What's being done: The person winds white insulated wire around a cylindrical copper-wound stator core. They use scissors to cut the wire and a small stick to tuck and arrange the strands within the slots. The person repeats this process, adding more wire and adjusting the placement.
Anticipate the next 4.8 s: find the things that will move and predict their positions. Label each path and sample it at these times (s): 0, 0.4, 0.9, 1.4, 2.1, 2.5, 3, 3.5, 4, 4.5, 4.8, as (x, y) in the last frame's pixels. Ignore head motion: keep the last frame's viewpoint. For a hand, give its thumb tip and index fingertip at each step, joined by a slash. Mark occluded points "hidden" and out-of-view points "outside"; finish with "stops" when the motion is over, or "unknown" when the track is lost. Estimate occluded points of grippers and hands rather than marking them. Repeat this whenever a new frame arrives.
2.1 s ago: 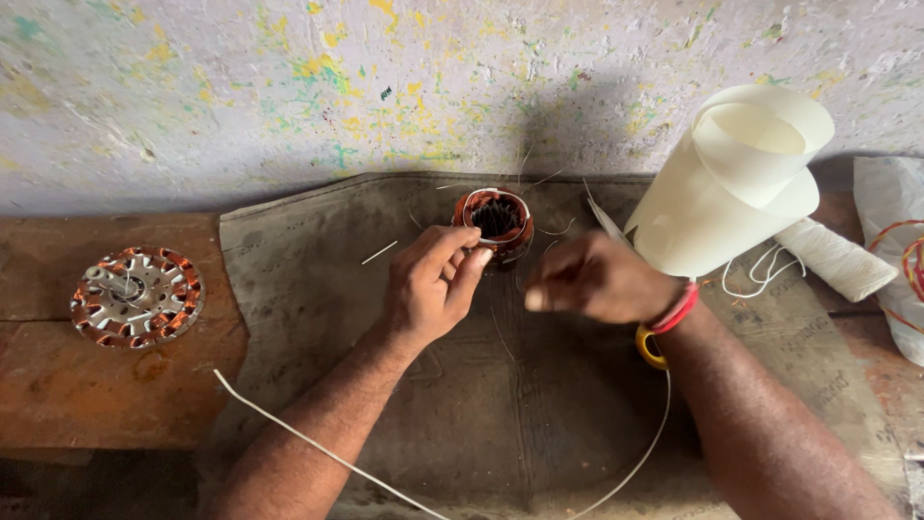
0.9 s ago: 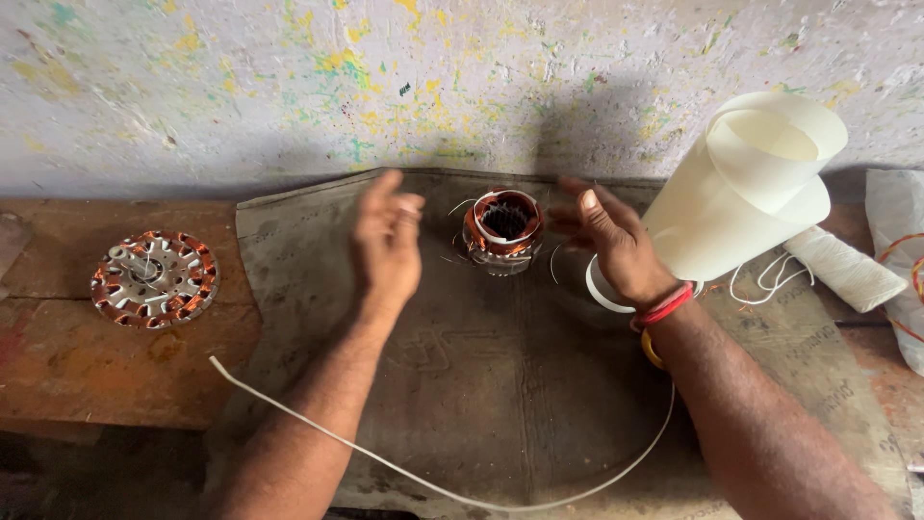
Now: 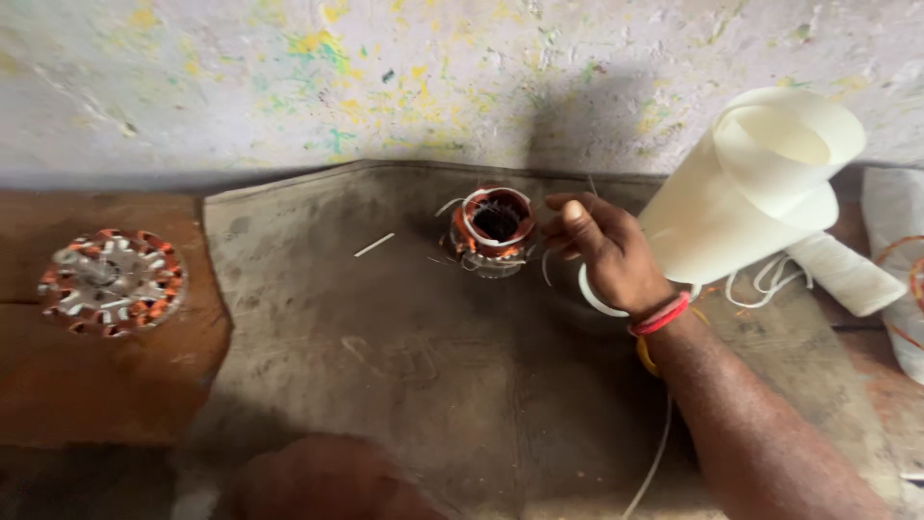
left hand: (660, 412)/(637, 364) (530, 287)/(523, 250) (530, 269)/(526, 246) (534, 270)/(530, 241) (535, 273)/(528, 262) (533, 274)/(524, 264) (537, 273)/(539, 233) (535, 270)/(530, 252) (538, 264)/(532, 262) stops
right hand: (565, 211)/(543, 206) (555, 254)/(560, 253) (558, 284)/(549, 270) (566, 267)/(571, 268) (554, 280)/(548, 274) (553, 283)/(551, 273) (546, 266)/(549, 264) (550, 245)/(554, 250) (594, 201)/(602, 199) (543, 285)/(537, 242) (548, 283)/(545, 258)

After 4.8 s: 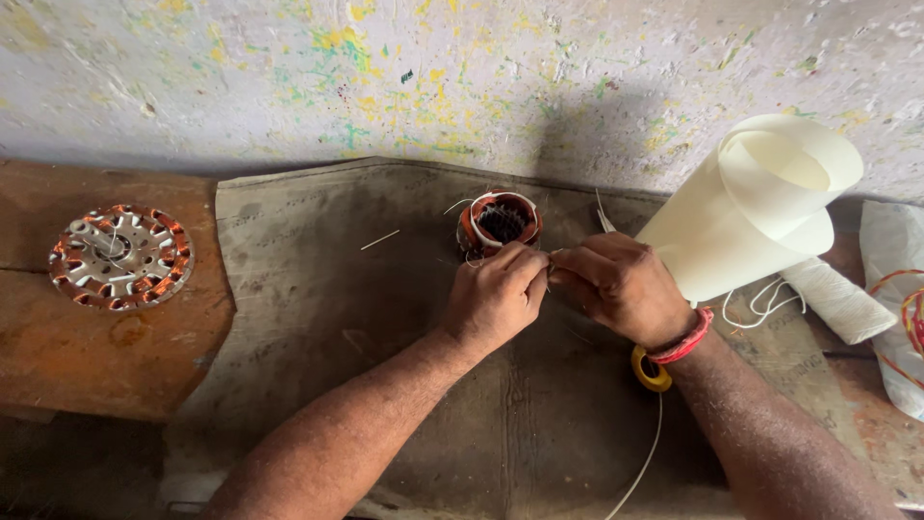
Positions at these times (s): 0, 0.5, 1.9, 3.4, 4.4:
right hand: (557, 284)/(555, 258) (571, 266)/(568, 261) (569, 265)/(566, 264) (567, 293)/(570, 293) (565, 291)/(569, 287)

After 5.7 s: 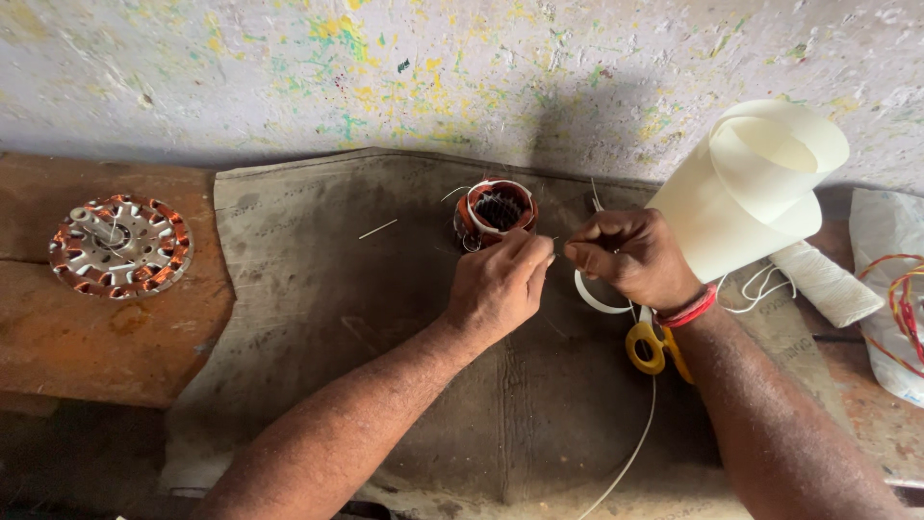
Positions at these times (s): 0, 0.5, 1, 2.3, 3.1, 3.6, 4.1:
yellow-handled scissors: (645, 318) (645, 318) (645, 318) (645, 318) (645, 318) (647, 301) (684, 298)
left hand: (544, 258)/(542, 249) (534, 263)/(543, 252) (533, 261)/(543, 248) (535, 265)/(545, 251) (549, 259)/(545, 223) (548, 261)/(540, 236) (547, 255)/(541, 244)
right hand: (570, 251)/(572, 252) (565, 249)/(565, 250) (563, 279)/(561, 280) (567, 279)/(566, 276) (613, 226)/(626, 229) (641, 345)/(666, 314) (693, 378)/(708, 306)

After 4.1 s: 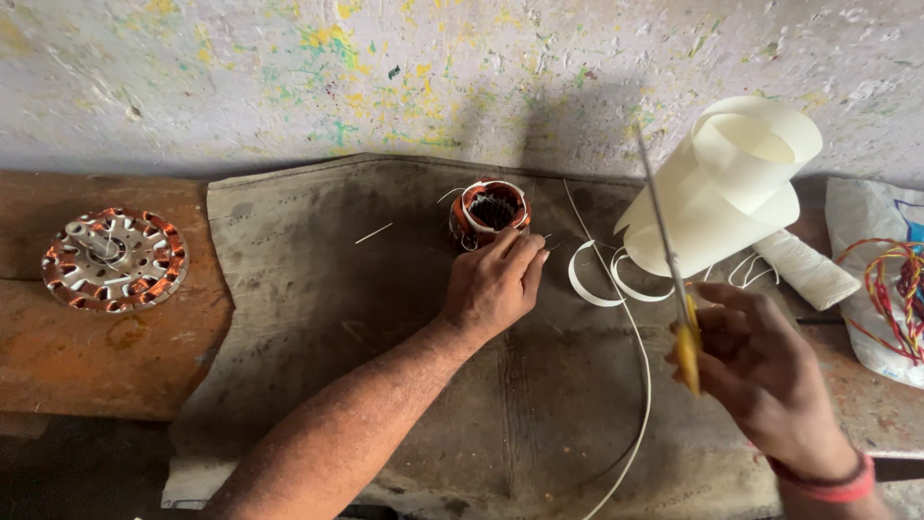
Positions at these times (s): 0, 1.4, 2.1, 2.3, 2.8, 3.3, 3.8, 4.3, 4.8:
yellow-handled scissors: (679, 286) (618, 379) (643, 297) (657, 340) stops
left hand: (544, 253)/(538, 243) (541, 255)/(541, 246) (531, 257)/(541, 223) (527, 259)/(537, 217) (524, 258)/(526, 201) stops
right hand: (688, 365)/(699, 296) (630, 436)/(616, 372) (641, 334)/(640, 309) (576, 282)/(566, 254) (545, 264)/(543, 247) (554, 243)/(557, 231) (568, 236)/(570, 210) (543, 265)/(535, 248) (547, 254)/(550, 240)

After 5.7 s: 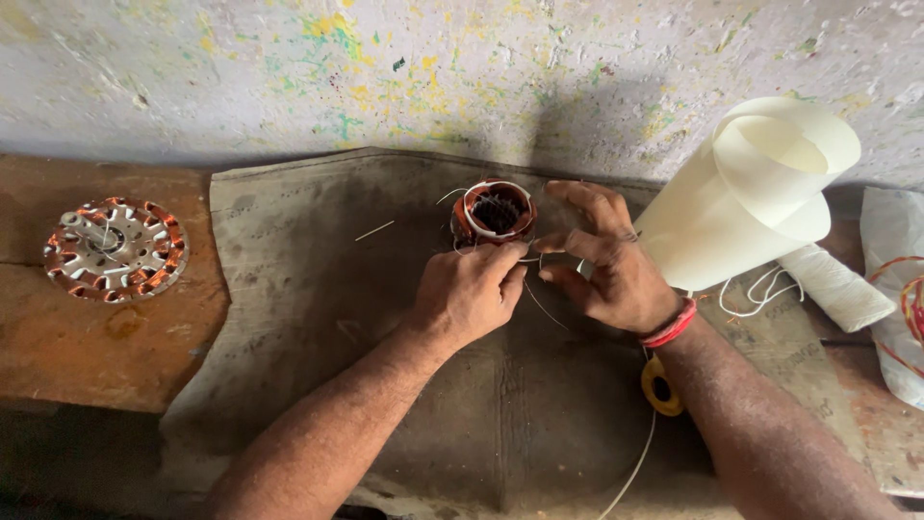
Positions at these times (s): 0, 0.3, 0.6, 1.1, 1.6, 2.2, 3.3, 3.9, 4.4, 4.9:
short thin white-sleeved wire: (530, 260) (525, 257) (525, 253) (524, 250) (528, 250) (526, 251) (522, 254) (515, 259) (516, 246) (514, 240)
left hand: (520, 269)/(520, 250) (519, 261)/(513, 256) (523, 264)/(512, 257) (516, 255)/(511, 253) (530, 268)/(524, 246) (519, 266)/(512, 258) (530, 271)/(515, 245) (513, 272)/(482, 248) (510, 246)/(490, 252) (505, 235)/(489, 240)
right hand: (544, 283)/(537, 252) (537, 270)/(526, 250) (538, 261)/(536, 242) (543, 256)/(541, 239) (546, 259)/(543, 222) (549, 262)/(551, 217) (552, 262)/(547, 221) (535, 263)/(527, 241) (535, 249)/(529, 231) (532, 241)/(531, 228)

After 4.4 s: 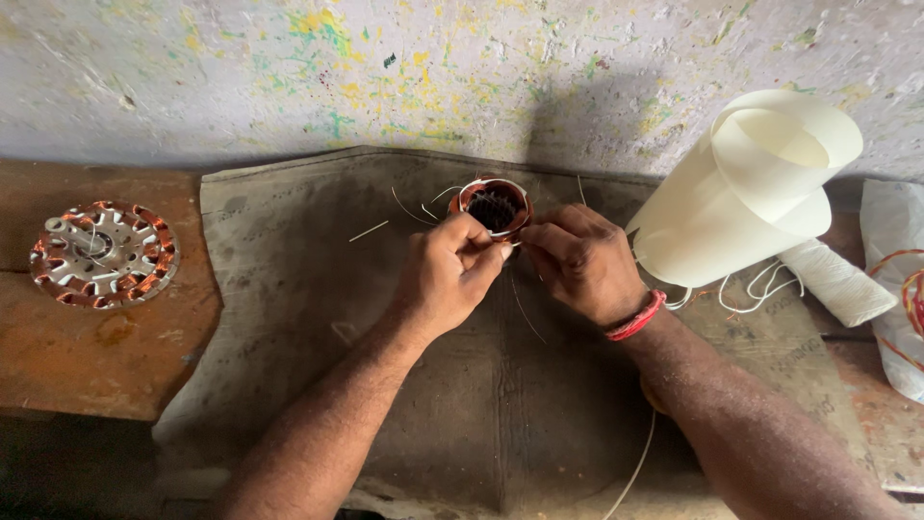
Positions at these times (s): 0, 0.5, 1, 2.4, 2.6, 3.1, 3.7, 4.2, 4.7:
short thin white-sleeved wire: (513, 246) (510, 240) (511, 237) (506, 236) (506, 240) (499, 244) (499, 248) (490, 248) (490, 248)
left hand: (506, 247)/(485, 253) (501, 236)/(484, 241) (499, 243)/(487, 223) (495, 242)/(489, 230) (495, 244)/(490, 235) (489, 246)/(481, 241) (489, 259)/(483, 228) (387, 172)/(400, 171) (408, 182)/(422, 165)
right hand: (531, 249)/(525, 232) (528, 242)/(526, 228) (530, 234)/(538, 224) (529, 252)/(498, 186) (512, 236)/(482, 169) (496, 244)/(467, 179) (516, 235)/(494, 144) (559, 231)/(539, 216) (544, 212)/(524, 193)

